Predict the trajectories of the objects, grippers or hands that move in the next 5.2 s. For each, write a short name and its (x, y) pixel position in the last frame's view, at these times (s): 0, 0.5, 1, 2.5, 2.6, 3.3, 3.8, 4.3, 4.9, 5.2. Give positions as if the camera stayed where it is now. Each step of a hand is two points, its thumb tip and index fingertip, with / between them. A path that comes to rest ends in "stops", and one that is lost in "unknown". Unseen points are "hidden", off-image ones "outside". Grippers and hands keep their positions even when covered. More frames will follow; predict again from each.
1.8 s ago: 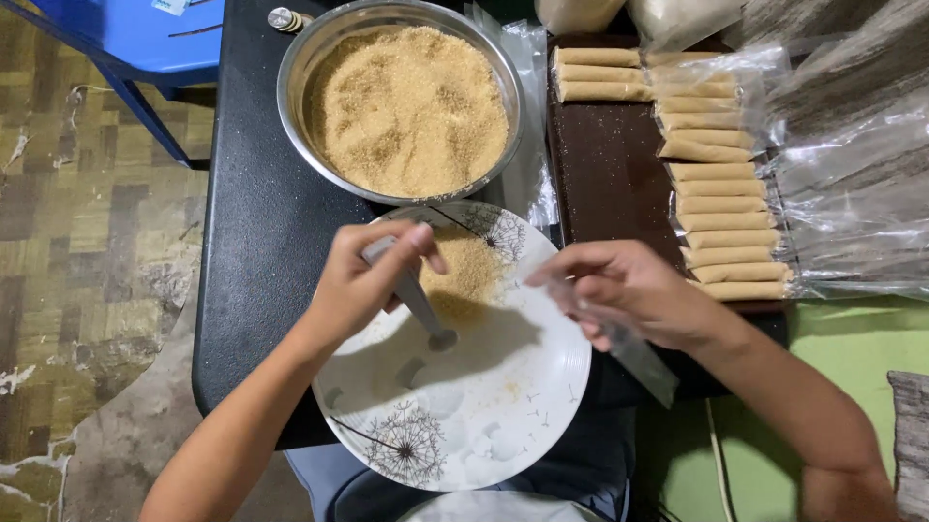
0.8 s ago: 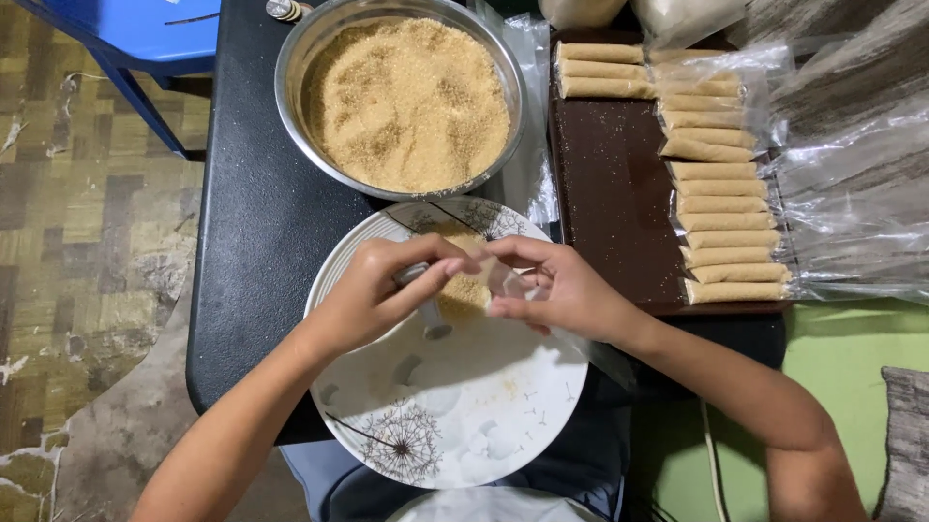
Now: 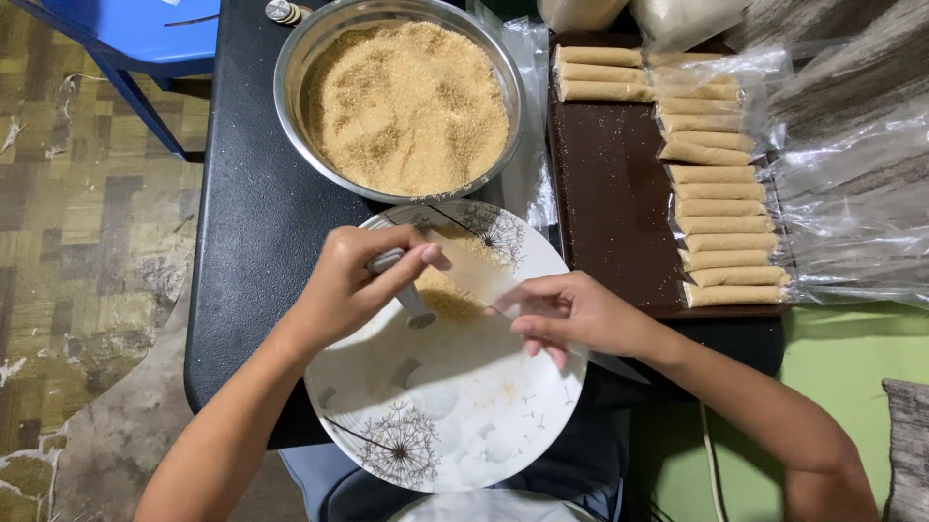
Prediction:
gray measuring spoon: (402, 287) (416, 298) (316, 116) (340, 144) (351, 159) (348, 156) (359, 165) (354, 172) (417, 250) (420, 262)
narrow clear plastic bag: (534, 312) (539, 354) (567, 347) (555, 346) (555, 346) (557, 343) (555, 344) (563, 340) (573, 335) (574, 333)
left hand: (438, 252)/(438, 279) (460, 263)/(470, 278) (287, 71)/(327, 93) (332, 135)/(337, 139) (344, 146)/(352, 154) (345, 156)/(354, 145) (336, 145)/(358, 150) (310, 140)/(341, 170) (384, 245)/(404, 258) (388, 262)/(410, 275)
right hand: (517, 329)/(493, 309) (466, 325)/(452, 288) (509, 261)/(478, 257) (495, 297)/(481, 304) (496, 294)/(477, 297) (508, 287)/(486, 295) (504, 289)/(482, 292) (511, 272)/(485, 286) (521, 259)/(494, 284) (523, 259)/(491, 282)

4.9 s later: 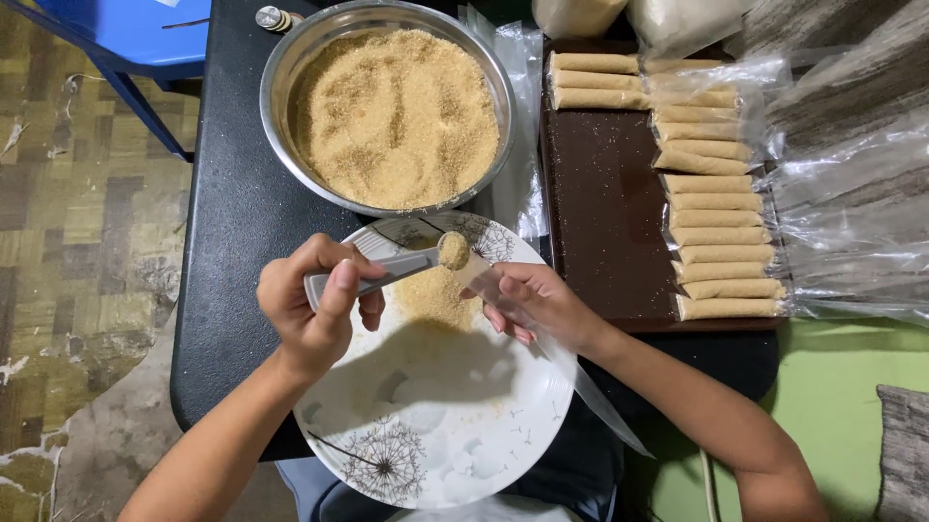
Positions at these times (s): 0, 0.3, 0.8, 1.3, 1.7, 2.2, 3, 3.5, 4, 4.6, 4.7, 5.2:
gray measuring spoon: (389, 270) (391, 283) (400, 299) (422, 315) (433, 325) (319, 182) (327, 180) (327, 208) (385, 269) (392, 286) (391, 289) (414, 309)
left hand: (353, 267)/(376, 277) (356, 284)/(382, 295) (373, 325)/(394, 324) (408, 373)/(417, 350) (433, 369)/(425, 360) (321, 189)/(322, 190) (287, 156)/(315, 180) (252, 176)/(302, 209) (340, 272)/(368, 285) (359, 311)/(382, 316) (360, 317)/(383, 318) (403, 364)/(415, 349)
right hand: (503, 275)/(477, 298) (504, 274)/(474, 296) (500, 278)/(473, 294) (500, 279)/(473, 292) (503, 291)/(463, 297) (504, 303)/(475, 309) (497, 298)/(469, 300) (497, 282)/(469, 289) (503, 277)/(469, 290) (501, 285)/(471, 291) stops

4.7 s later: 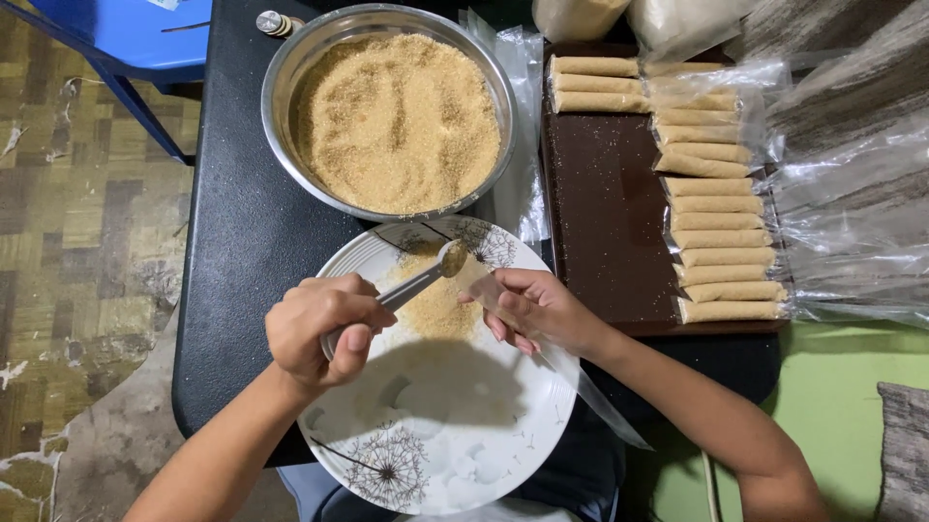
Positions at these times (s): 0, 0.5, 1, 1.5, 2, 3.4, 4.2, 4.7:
gray measuring spoon: (393, 297) (416, 318) (435, 327) (347, 218) (335, 191) (377, 278) (393, 304) (418, 318)
left hand: (362, 326)/(385, 326) (405, 373)/(418, 357) (434, 384)/(419, 366) (336, 241)/(349, 251) (289, 167)/(321, 192) (326, 285)/(360, 294) (356, 343)/(387, 335) (393, 383)/(411, 362)
right hand: (501, 291)/(471, 297) (502, 294)/(473, 296) (500, 306)/(462, 297) (498, 330)/(473, 319) (494, 339)/(466, 309) (488, 317)/(466, 300) (489, 315)/(471, 304) (485, 316)/(475, 309)

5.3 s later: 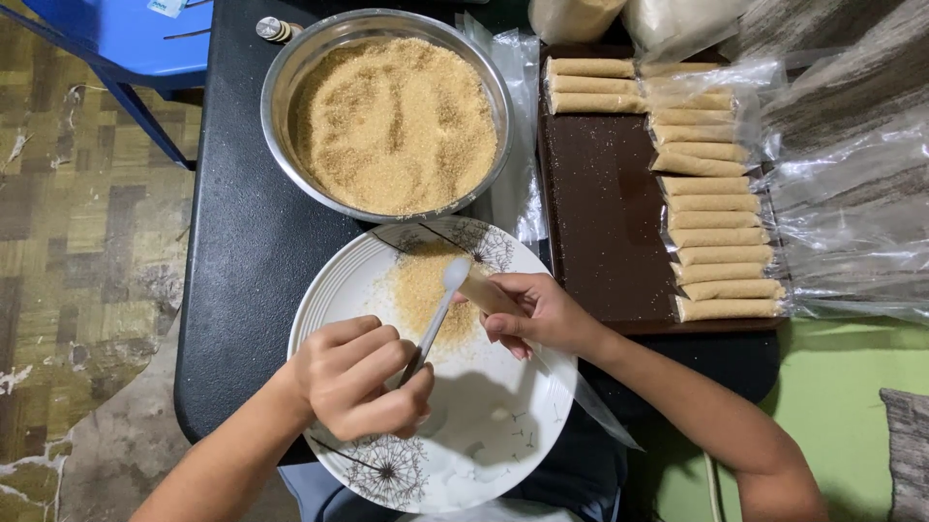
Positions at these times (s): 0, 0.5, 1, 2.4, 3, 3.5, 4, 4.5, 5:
gray measuring spoon: (433, 329) (384, 294) (340, 228) (328, 193) (356, 224) (368, 247) (380, 259) (388, 278) (408, 293)
left hand: (424, 406)/(417, 374) (347, 359)/(369, 338) (289, 252)/(331, 256) (284, 175)/(313, 193) (290, 206)/(331, 232) (300, 234)/(344, 261) (322, 256)/(365, 274) (341, 292)/(379, 300) (374, 344)/(403, 324)
right hand: (488, 327)/(458, 297) (487, 349)/(473, 312) (486, 327)/(462, 299) (501, 286)/(460, 295) (495, 287)/(470, 302) (494, 286)/(467, 294) stops

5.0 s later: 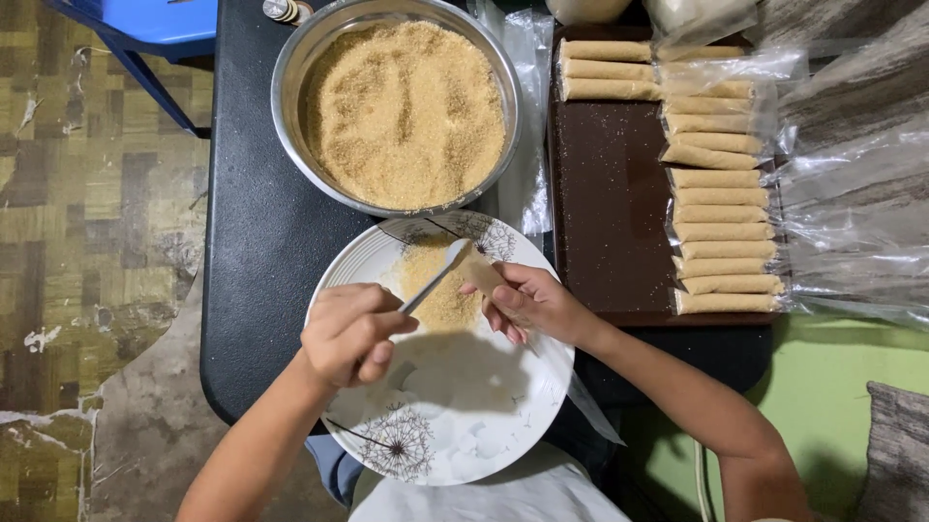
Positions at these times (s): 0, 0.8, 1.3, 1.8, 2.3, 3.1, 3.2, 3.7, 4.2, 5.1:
gray measuring spoon: (415, 299) (436, 314) (338, 199) (354, 186) (351, 196) (378, 254) (385, 257) (394, 271) (404, 285) (435, 308)
left hand: (384, 348)/(411, 326) (412, 396)/(419, 358) (305, 212)/(330, 189) (352, 187)/(363, 174) (317, 183)/(347, 180) (329, 242)/(366, 251) (338, 248)/(374, 259) (342, 270)/(383, 277) (370, 309)/(403, 299) (422, 362)/(433, 342)
right hand: (498, 287)/(473, 291) (499, 289)/(473, 292) (508, 308)/(480, 306) (496, 299)/(470, 297) (497, 290)/(472, 291) (492, 291)/(462, 290) (492, 291)/(462, 288) (490, 305)/(465, 288) stops

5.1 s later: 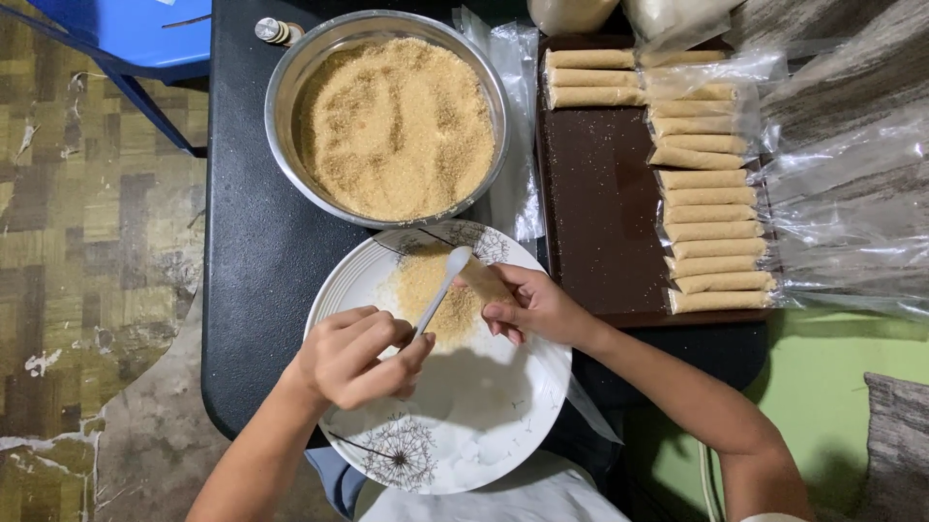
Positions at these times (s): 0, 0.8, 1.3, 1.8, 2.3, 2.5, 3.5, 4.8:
gray measuring spoon: (428, 313) (342, 200) (336, 205) (347, 208) (334, 203) (330, 208) (376, 287) (394, 305)
left hand: (417, 367)/(428, 348) (318, 231)/(336, 210) (334, 218)/(344, 205) (337, 208)/(353, 203) (318, 200)/(330, 195) (312, 206)/(325, 200) (346, 304)/(362, 298) (366, 336)/(394, 327)
right hand: (484, 310)/(471, 290) (509, 333)/(489, 299) (490, 349)/(461, 304) (496, 335)/(453, 306) (491, 336)/(463, 305) (488, 330)/(456, 295) (482, 325)/(457, 292) (481, 327)/(471, 311)

